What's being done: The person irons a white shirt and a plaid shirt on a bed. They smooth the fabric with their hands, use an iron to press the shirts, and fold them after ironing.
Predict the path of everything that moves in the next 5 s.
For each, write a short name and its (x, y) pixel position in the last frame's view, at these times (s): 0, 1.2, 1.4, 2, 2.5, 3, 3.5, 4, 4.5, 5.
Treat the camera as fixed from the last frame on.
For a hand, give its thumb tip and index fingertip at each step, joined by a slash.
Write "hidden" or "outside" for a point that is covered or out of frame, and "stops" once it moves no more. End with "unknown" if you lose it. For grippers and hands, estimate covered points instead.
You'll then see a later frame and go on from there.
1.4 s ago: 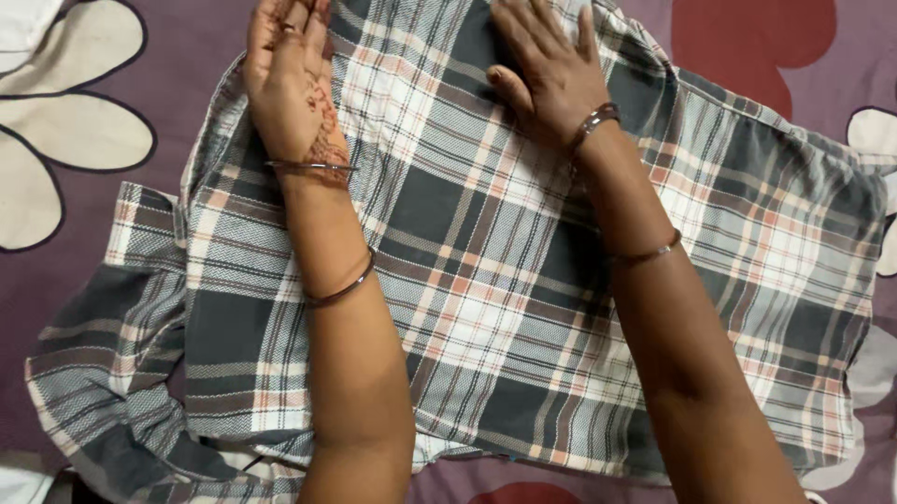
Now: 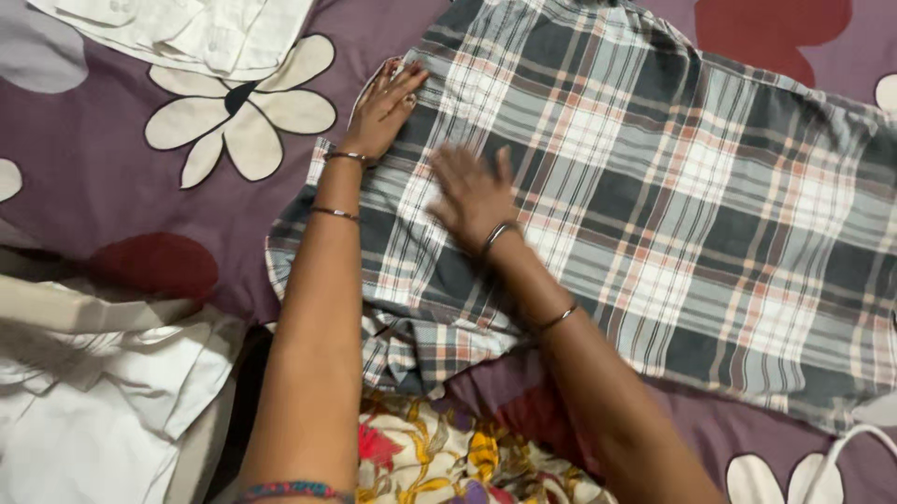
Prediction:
plaid shirt: (603, 210) (673, 269) (683, 264) (734, 295) (723, 309) (682, 292) (674, 265) (647, 232) (639, 209) (648, 224)
left hand: (414, 102)/(426, 72) (535, 275)/(529, 231) (604, 310)/(612, 268) (622, 308)/(630, 268) (605, 304)/(609, 260) (535, 262)/(522, 216) (560, 204)/(546, 154) (699, 166)/(714, 126) (580, 38)/outside (559, 118)/(552, 70)
right hand: (434, 203)/(434, 157) (570, 348)/(579, 314) (650, 310)/(687, 283) (859, 416)/outside (865, 458)/(867, 448) (849, 411)/(857, 384) (812, 311)/(843, 282) (711, 174)/(727, 139) (857, 160)/(888, 132) (786, 206)/(831, 182)

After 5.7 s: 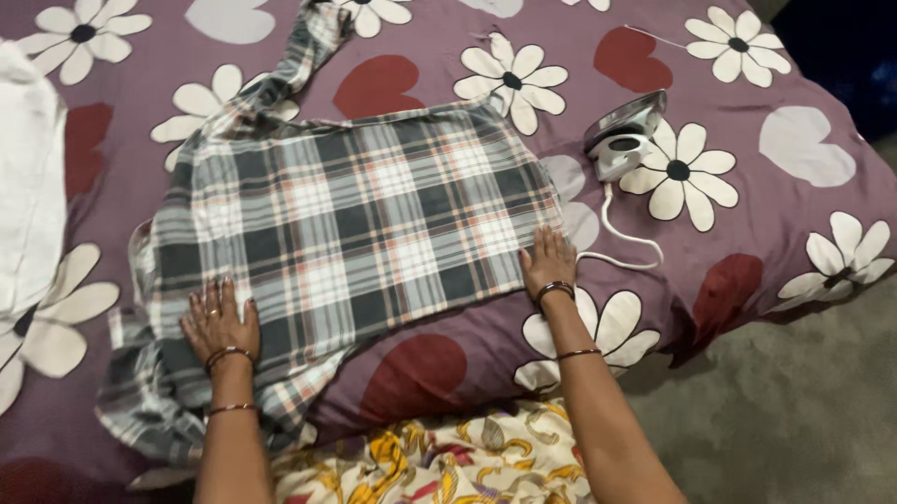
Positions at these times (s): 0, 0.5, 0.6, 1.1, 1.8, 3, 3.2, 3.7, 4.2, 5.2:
white electric iron: (624, 140) (624, 140) (624, 140) (624, 140) (624, 140) (593, 185) (541, 198) (495, 234) (510, 226) (538, 206)
left hand: (248, 302)/(222, 279) (247, 314)/(219, 292) (251, 311)/(223, 289) (254, 305)/(226, 284) (387, 264)/(367, 237) stops
right hand: (521, 251)/(538, 225) (521, 244)/(533, 224) (502, 235)/(514, 212) (460, 239)/(464, 214) (500, 239)/(496, 220) (603, 161)/(604, 171) (549, 173)/(550, 181) (487, 220)/(485, 204) (507, 208)/(515, 189) (538, 187)/(551, 175)

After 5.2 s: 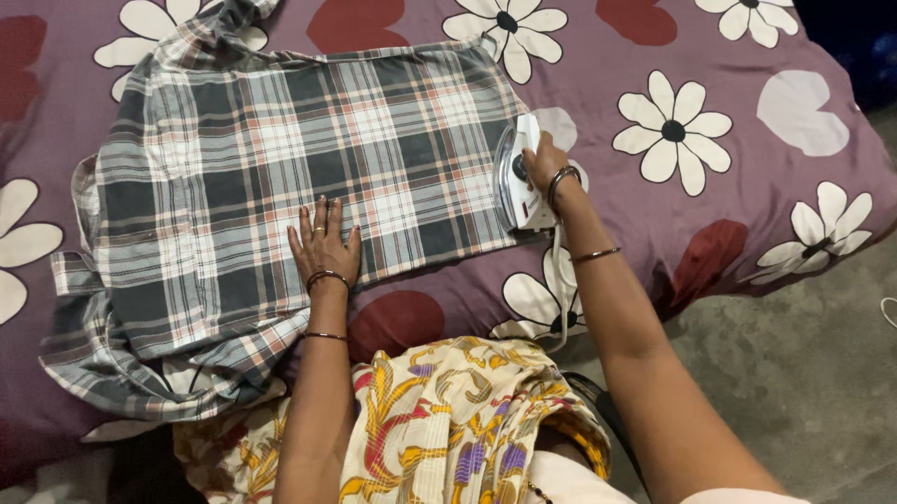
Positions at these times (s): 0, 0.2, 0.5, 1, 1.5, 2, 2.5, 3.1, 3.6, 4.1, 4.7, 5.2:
white electric iron: (524, 174) (525, 180) (527, 170) (536, 174) (454, 198) (431, 214) (390, 228) (359, 231) (346, 238) (324, 256) (299, 257) (274, 254)
left hand: (356, 229)/(335, 201) (356, 229)/(335, 201) (355, 230)/(335, 202) (352, 234)/(330, 206) (338, 239)/(312, 213) (305, 243)/(275, 218) (271, 252)/(236, 229) (260, 251)/(226, 230) (244, 255)/(208, 234) (224, 264)/(184, 245) (216, 266)/(175, 250) (203, 268)/(163, 253)
right hand: (525, 153)/(539, 140) (526, 153)/(541, 141) (529, 148)/(544, 139) (533, 153)/(545, 147) (449, 178)/(452, 164) (420, 193)/(421, 177) (378, 205)/(379, 189) (347, 212)/(348, 187) (330, 220)/(329, 198) (306, 240)/(299, 216) (277, 243)/(271, 221) (249, 239)/(247, 218)

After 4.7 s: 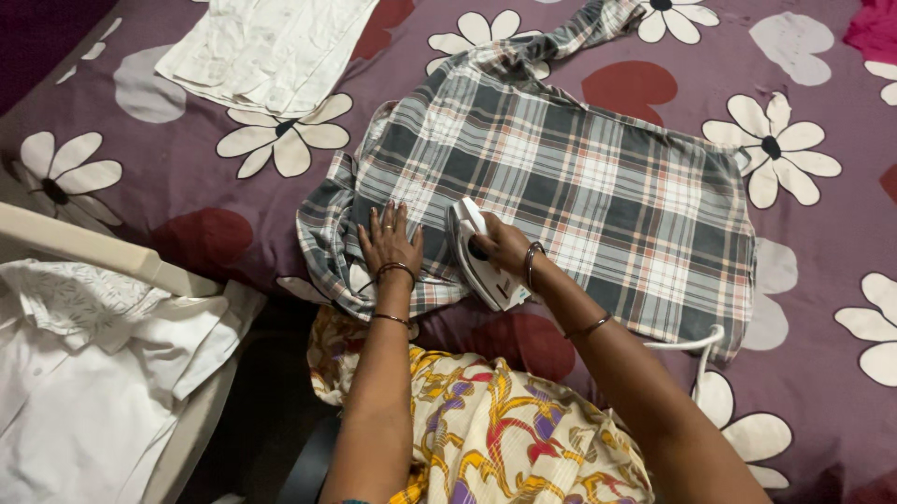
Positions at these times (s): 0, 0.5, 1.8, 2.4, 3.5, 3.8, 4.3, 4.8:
white electric iron: (484, 255) (467, 242) (408, 211) (402, 210) (403, 245) (421, 246) (427, 205) (424, 188)
left hand: (418, 228)/(399, 202) (409, 225)/(391, 200) (346, 218)/(334, 197) (310, 229)/(316, 203) (300, 209)/(312, 185) (310, 199)/(321, 178) (386, 218)/(369, 188) (384, 212)/(364, 187)
right hand: (474, 236)/(477, 216) (456, 221)/(461, 205) (394, 193)/(400, 179) (384, 196)/(389, 186) (384, 236)/(382, 212) (403, 232)/(403, 221) (413, 186)/(420, 177) (408, 169)/(414, 157)

